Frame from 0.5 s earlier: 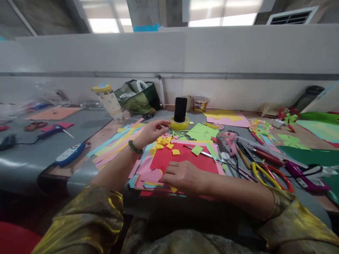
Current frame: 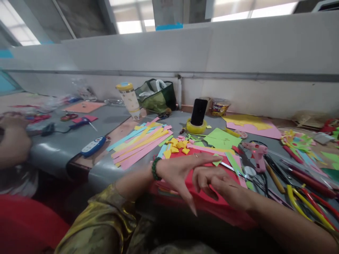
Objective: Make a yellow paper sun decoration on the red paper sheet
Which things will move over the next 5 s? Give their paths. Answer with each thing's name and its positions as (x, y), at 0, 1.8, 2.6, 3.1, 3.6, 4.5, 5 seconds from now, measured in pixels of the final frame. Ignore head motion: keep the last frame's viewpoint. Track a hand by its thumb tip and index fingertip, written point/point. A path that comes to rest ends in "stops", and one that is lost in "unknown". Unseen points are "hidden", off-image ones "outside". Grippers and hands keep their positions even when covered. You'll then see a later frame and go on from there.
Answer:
long pink paper strip: hidden hidden hidden hidden hidden (153, 122) (147, 113)
right hand: (208, 182)/(211, 198) outside outside outside/(184, 249) outside/(197, 247) (202, 242)/(200, 238) (202, 240)/(200, 234)

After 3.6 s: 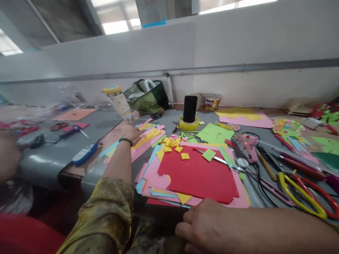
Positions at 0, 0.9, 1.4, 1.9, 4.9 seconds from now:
long pink paper strip: hidden (144, 124) (136, 116) hidden hidden
right hand: outside/(190, 245) (194, 239)/(192, 236) (193, 238)/(192, 231) (187, 198)/(182, 198) (181, 187)/(172, 179)

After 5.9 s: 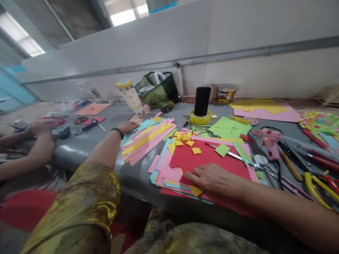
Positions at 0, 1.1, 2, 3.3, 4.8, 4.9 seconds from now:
light blue paper strips: hidden (142, 130) hidden (134, 137) stops
narrow green paper strip: hidden hidden (168, 132) (168, 134) (209, 144) (210, 144)
right hand: (196, 181)/(187, 176) (196, 181)/(190, 178) (197, 180)/(193, 180) (195, 179)/(191, 178) (218, 142)/(216, 141) (218, 143)/(215, 141)

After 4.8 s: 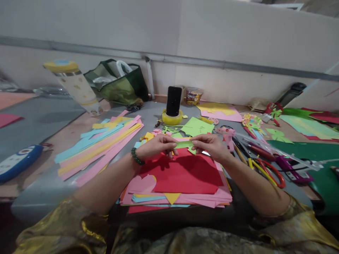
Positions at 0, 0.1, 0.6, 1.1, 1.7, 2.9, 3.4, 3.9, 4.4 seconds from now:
narrow green paper strip: (183, 145) (184, 144) (178, 154) (187, 144) (188, 147) (187, 148) (186, 148) (155, 113) (139, 127)
left hand: (181, 146)/(178, 149) (182, 147)/(178, 151) (189, 147)/(180, 162) (192, 145)/(180, 156) (193, 150)/(186, 154) (189, 151)/(182, 158) (187, 151)/(184, 157) (154, 120)/(152, 125) (135, 127)/(137, 127)
right hand: (192, 142)/(189, 142) (192, 143)/(189, 141) (190, 152)/(185, 150) (191, 141)/(188, 140) (191, 146)/(191, 145) (191, 147)/(193, 145) (188, 148)/(188, 149) (211, 123)/(208, 123) (228, 115)/(224, 117)

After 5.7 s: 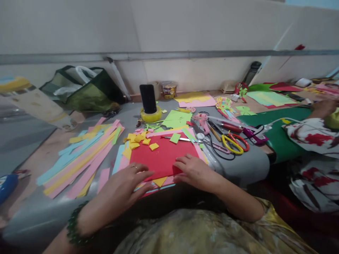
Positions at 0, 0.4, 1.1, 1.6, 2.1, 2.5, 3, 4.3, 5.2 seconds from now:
left hand: (153, 179)/(155, 173) (145, 180)/(147, 170) (151, 175)/(155, 175) (152, 175)/(155, 177) (152, 169)/(151, 168) (150, 170)/(153, 161) (143, 182)/(160, 174) (170, 171)/(169, 164) (169, 165)/(169, 170)
right hand: (175, 178)/(175, 168) (193, 168)/(191, 158) (192, 166)/(187, 167) (192, 164)/(190, 166) (191, 161)/(188, 154) (194, 162)/(186, 153) (190, 174)/(186, 172) (216, 134)/(216, 136) (187, 142)/(185, 141)

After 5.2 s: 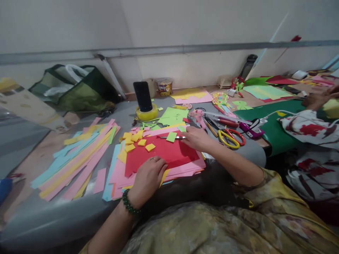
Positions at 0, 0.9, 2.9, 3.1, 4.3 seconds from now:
slim silver cutting tool: (181, 138) (175, 142) hidden (238, 141) (194, 160)
left hand: (164, 164)/(165, 169) (167, 170)/(166, 170) (155, 131)/(156, 124) (156, 134)/(153, 127) (183, 186)/(179, 155)
right hand: (182, 140)/(181, 138) (175, 133)/(182, 136) unknown

